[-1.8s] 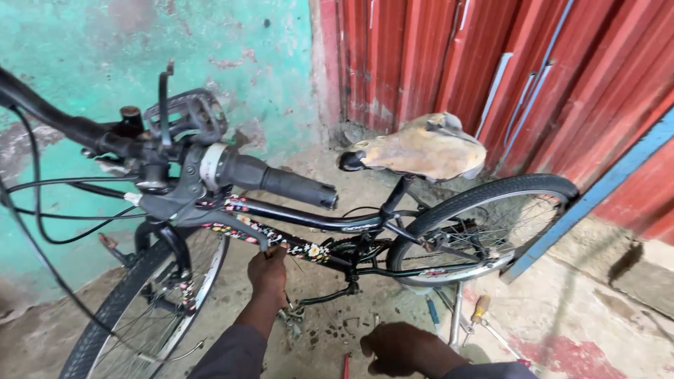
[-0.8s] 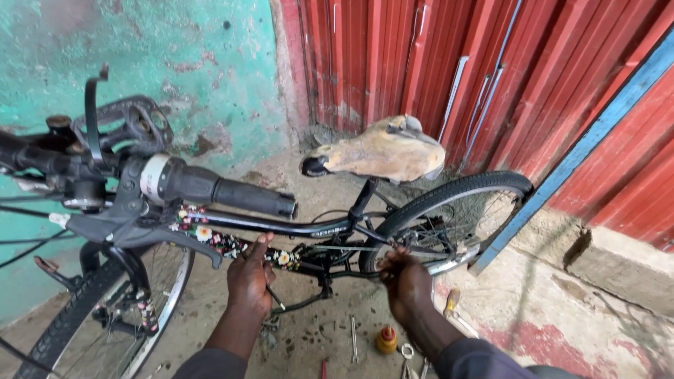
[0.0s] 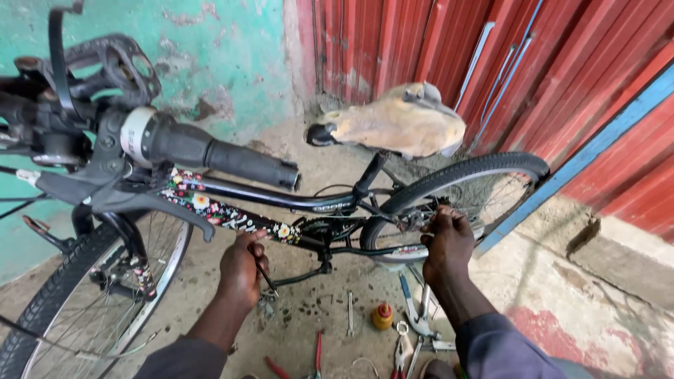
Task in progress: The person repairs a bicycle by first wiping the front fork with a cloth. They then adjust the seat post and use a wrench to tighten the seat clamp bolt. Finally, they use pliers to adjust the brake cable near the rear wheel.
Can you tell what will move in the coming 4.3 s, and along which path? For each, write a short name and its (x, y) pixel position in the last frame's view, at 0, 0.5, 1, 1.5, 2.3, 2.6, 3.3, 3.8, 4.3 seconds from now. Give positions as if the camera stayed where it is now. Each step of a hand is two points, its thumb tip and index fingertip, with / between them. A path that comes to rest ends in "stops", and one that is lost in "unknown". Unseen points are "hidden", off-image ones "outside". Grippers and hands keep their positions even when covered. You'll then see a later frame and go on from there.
black cable housing: (265, 276) (298, 262) (287, 250) (298, 255) (325, 231) (306, 234) (294, 254) (305, 253) (311, 240)
thin steel brake cable: (379, 216) (374, 213) (385, 214) hidden hidden (349, 238) (340, 279) (323, 244) (338, 241)
left hand: (246, 233)/(265, 232) (295, 226)/(315, 221) (295, 241)/(309, 237) (310, 259)/(316, 252) (325, 239)/(339, 232) (320, 235)/(335, 240) (258, 230)/(268, 224) (274, 233)/(284, 234) (320, 241)/(329, 253)
right hand: (443, 211)/(441, 210) (428, 207)/(428, 204) (398, 220)/(403, 220) (368, 245)/(372, 243) (366, 251)/(363, 246) (370, 251)/(368, 246) (352, 264)/(347, 256) (336, 272)/(337, 269) (343, 254)/(341, 250)

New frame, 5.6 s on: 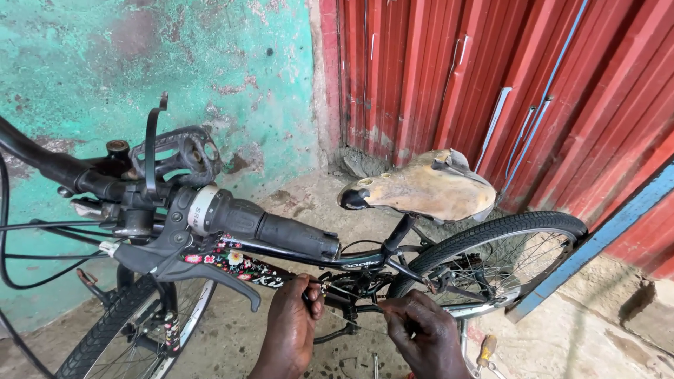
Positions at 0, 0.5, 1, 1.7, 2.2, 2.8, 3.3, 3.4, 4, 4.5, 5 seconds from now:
black cable housing: (310, 295) (308, 299) (309, 299) (313, 277) (338, 289) (326, 282) (325, 279) (322, 280) (321, 280) (323, 285) (332, 287)
thin steel brake cable: (356, 296) (358, 299) (357, 297) (363, 301) (375, 310) (371, 315) (368, 311) (367, 312) (367, 312) (372, 304) (361, 322)
left hand: (302, 279)/(313, 287) (303, 280)/(314, 286) (304, 279)/(315, 285) (328, 282)/(335, 290) (362, 308)/(364, 302) (358, 305)/(366, 299) (338, 291)/(343, 291) (340, 291)/(342, 286) (354, 301)/(347, 291) (357, 302)/(358, 295) (315, 274)/(323, 262)
right hand: (388, 320)/(380, 311) (388, 318)/(381, 309) (388, 318)/(380, 309) (381, 317)/(384, 319) (378, 319)/(380, 321) (374, 319)/(374, 319) (372, 321)/(373, 321) (371, 322)/(373, 325) (373, 316)/(373, 321) (375, 313)/(375, 315) (368, 325)/(370, 328)

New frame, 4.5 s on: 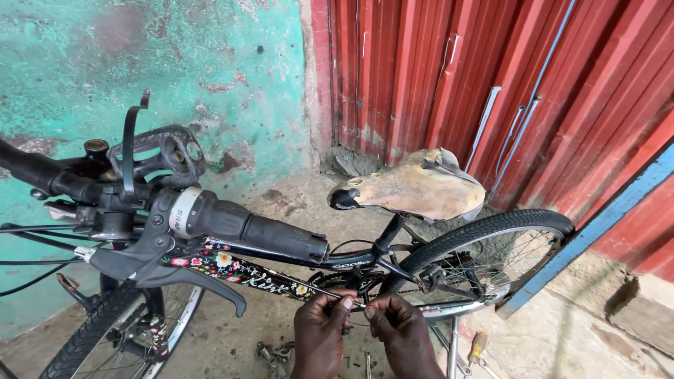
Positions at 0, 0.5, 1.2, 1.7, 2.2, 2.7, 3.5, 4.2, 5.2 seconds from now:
black cable housing: (316, 288) (324, 291) (373, 302) (379, 302) (350, 316) (321, 330) hidden hidden hidden
thin steel brake cable: (364, 306) (354, 325) (381, 308) (382, 310) (401, 301) (432, 316) (434, 289) (422, 290) (423, 294)
left hand: (350, 305)/(351, 298) (307, 278)/(316, 266) (373, 322)/(376, 326) (374, 322)/(379, 321) (367, 327)/(372, 325) (379, 345)/(388, 349) (386, 293)/(385, 294) (399, 300)/(389, 308) (404, 302)/(386, 311)
right hand: (368, 316)/(368, 317) (361, 328)/(362, 330) (387, 311)/(387, 308) (386, 316)/(391, 319) (454, 277)/(451, 272) (495, 262)/(495, 258) (492, 251)/(488, 253) (458, 251)/(452, 258) (458, 257)/(453, 264)

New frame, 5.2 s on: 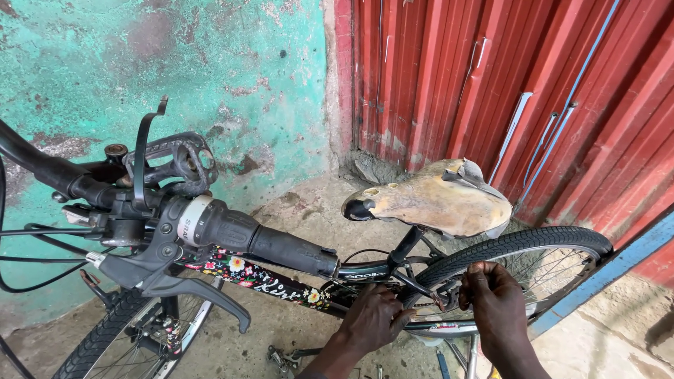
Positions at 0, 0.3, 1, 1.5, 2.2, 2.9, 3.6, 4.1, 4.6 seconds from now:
thin steel brake cable: (434, 303) (434, 303) (443, 288) (438, 295) (432, 292) (454, 301) (428, 296) (428, 299) hidden
left hand: (414, 310)/(395, 317) (415, 308)/(397, 317) (382, 293)/(401, 273) (392, 282)/(405, 291) (380, 285)/(393, 293) (385, 283)/(398, 283) (392, 304)/(401, 311) (378, 335)/(384, 321) (377, 338)/(381, 337)
right hand: (474, 266)/(468, 274) (476, 265)/(470, 273) (495, 257)/(489, 263) (484, 256)/(477, 267) (478, 255)/(473, 262) (530, 277)/(520, 290) (468, 279)/(463, 283) (442, 308)/(464, 315) (422, 368)/(420, 375)

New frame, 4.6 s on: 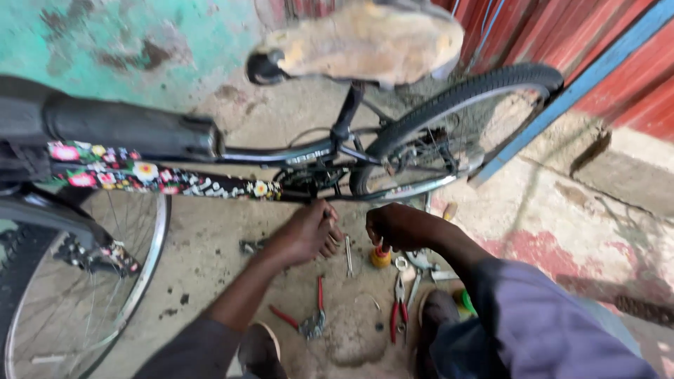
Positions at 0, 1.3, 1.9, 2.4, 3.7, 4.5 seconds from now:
thin steel brake cable: hidden hidden hidden (336, 197) (313, 173) (326, 180)
curved metal brake noodle: (369, 297) hidden (333, 210) (344, 193) (349, 156) (318, 169)
left hand: (330, 222)/(334, 220) (312, 241)/(303, 243) (309, 205)/(320, 211) (330, 198)/(330, 209) (281, 166)/(293, 176) (322, 182)/(320, 195)
right hand: (377, 238)/(376, 244) (364, 305)/(364, 308) (351, 206)/(347, 204) (351, 192)/(345, 191) (376, 164)/(374, 140) (333, 180)/(333, 172)

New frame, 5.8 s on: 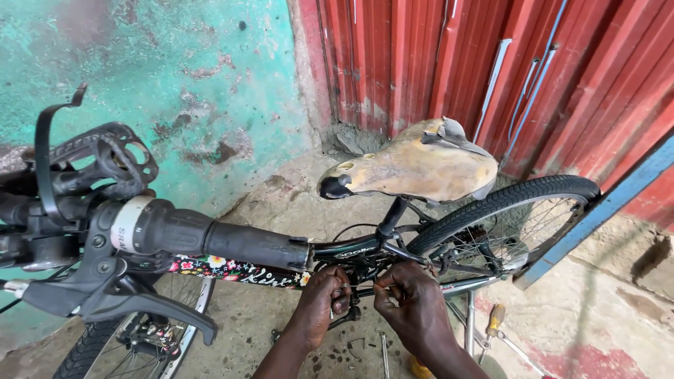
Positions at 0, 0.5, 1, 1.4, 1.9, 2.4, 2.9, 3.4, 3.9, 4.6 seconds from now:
thin steel brake cable: (361, 286) (366, 287) (366, 284) (368, 285) (367, 279) (370, 281) (377, 260) (375, 281) (372, 280) (362, 288)
curved metal brake noodle: (334, 305) (346, 290) (349, 286) (349, 288) (350, 287) (359, 294) (374, 298) (364, 269) (362, 266) (328, 257)
left hand: (338, 286)/(343, 287) (343, 284)/(348, 288) (345, 283)/(351, 290) (346, 279)/(352, 286) (358, 283)/(360, 278) (365, 286)/(369, 284) (379, 296)/(386, 275) (370, 282)/(373, 285) (363, 271)/(367, 283) (332, 260)/(343, 272)
right hand: (380, 295)/(383, 297) (381, 295)/(385, 297) (383, 291)/(387, 297) (386, 293)/(389, 297) (376, 279)/(377, 285) (375, 285)/(376, 284) (386, 276)/(393, 276) (379, 280)/(382, 284) (376, 286)/(380, 286) (375, 297)/(381, 301)

